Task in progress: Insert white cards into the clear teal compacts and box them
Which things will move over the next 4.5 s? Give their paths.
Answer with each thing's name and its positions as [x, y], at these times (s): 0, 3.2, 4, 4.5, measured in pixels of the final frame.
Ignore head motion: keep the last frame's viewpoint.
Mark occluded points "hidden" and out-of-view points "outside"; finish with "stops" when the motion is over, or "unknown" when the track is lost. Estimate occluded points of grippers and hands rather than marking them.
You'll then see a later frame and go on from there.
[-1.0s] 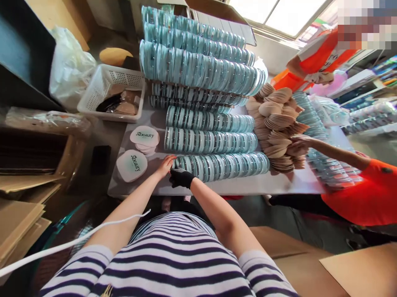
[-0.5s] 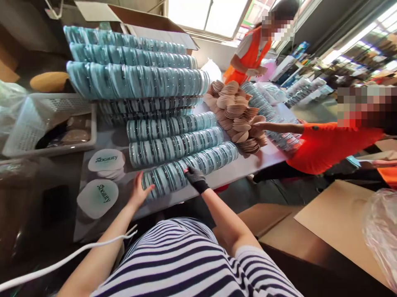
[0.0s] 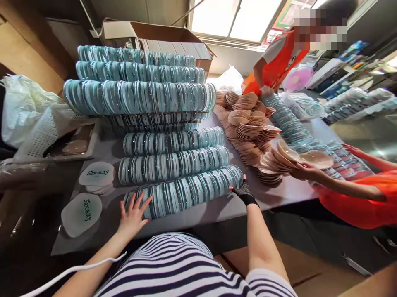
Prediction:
row of clear teal compacts: [185, 193] [322, 268] hidden hidden

